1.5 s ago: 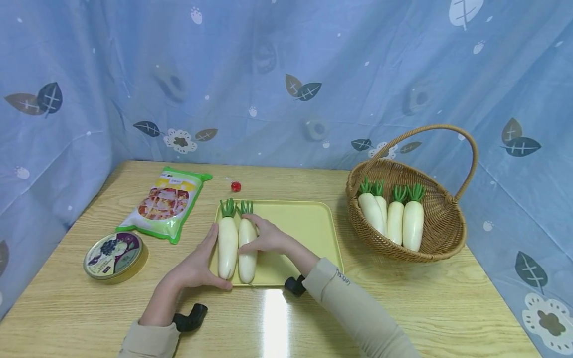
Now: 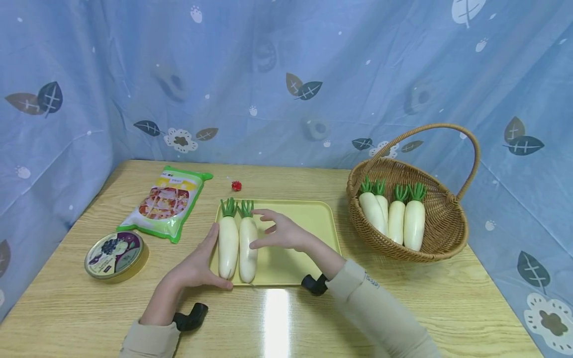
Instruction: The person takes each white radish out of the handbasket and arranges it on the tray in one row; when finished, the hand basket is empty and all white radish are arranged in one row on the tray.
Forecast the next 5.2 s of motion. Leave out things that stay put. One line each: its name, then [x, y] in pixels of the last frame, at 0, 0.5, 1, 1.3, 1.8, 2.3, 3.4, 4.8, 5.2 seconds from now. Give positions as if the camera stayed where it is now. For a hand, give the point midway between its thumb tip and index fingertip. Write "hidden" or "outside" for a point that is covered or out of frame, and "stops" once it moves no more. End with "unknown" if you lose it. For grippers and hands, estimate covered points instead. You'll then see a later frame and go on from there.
right hand: [252, 228] [266, 225] [289, 219] [304, 215] [336, 209] [368, 207] [416, 186] [414, 198] [407, 207]

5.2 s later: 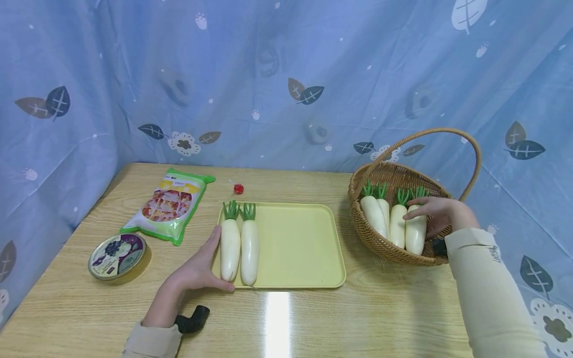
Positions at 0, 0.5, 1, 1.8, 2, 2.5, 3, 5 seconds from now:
white radish with green top: [415, 227] [415, 226] [415, 220] [412, 208] [411, 207] [410, 209] [411, 215] [368, 254]
right hand: [409, 211] [410, 214] [408, 208] [406, 190] [404, 189] [403, 188] [403, 194] [354, 230]

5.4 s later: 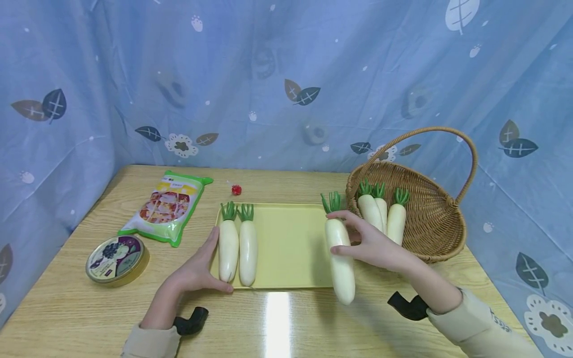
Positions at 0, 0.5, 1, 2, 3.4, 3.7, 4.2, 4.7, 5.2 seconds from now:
white radish with green top: [340, 255] [321, 255] [303, 252] [284, 248] [267, 248] stops
right hand: [330, 234] [312, 236] [294, 236] [277, 232] [259, 236] [259, 234] [268, 229] [286, 221] [305, 217]

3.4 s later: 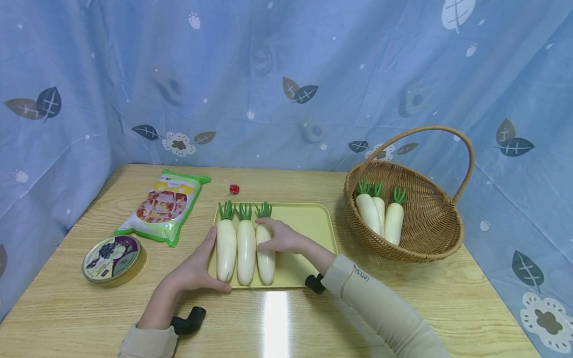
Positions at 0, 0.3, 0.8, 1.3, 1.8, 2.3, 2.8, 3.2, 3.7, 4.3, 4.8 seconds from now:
right hand: [257, 235] [257, 233] [266, 228] [284, 220] [303, 216] [323, 214] [344, 208] [359, 203] [371, 196] stops

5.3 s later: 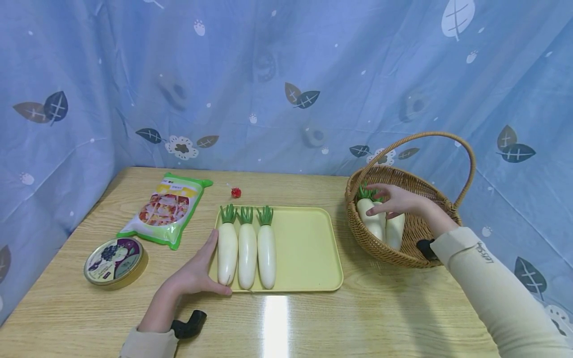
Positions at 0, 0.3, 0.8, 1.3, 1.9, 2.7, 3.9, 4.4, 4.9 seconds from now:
white radish with green top: [369, 216] [369, 216] [369, 216] [369, 215] [373, 214] [385, 208] [386, 230] [379, 244] [361, 249]
right hand: [370, 200] [368, 204] [365, 207] [364, 210] [369, 207] [381, 197] [383, 217] [373, 230] [355, 234]

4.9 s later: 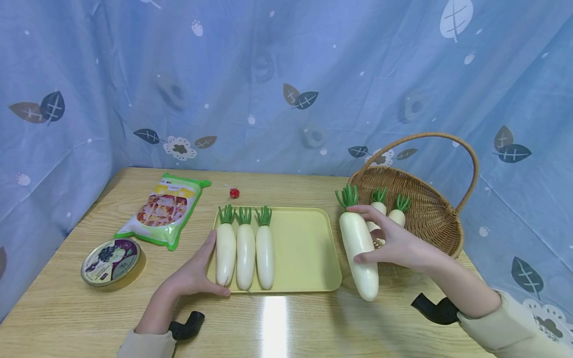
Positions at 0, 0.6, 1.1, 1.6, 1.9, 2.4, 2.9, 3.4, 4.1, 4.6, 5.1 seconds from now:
white radish with green top: [359, 250] [337, 249] [321, 246] [308, 246] [302, 247] [291, 251] [284, 254] stops
right hand: [353, 235] [332, 236] [316, 234] [304, 236] [297, 238] [287, 242] [279, 244] [275, 244] [274, 242] [285, 237] [302, 227]

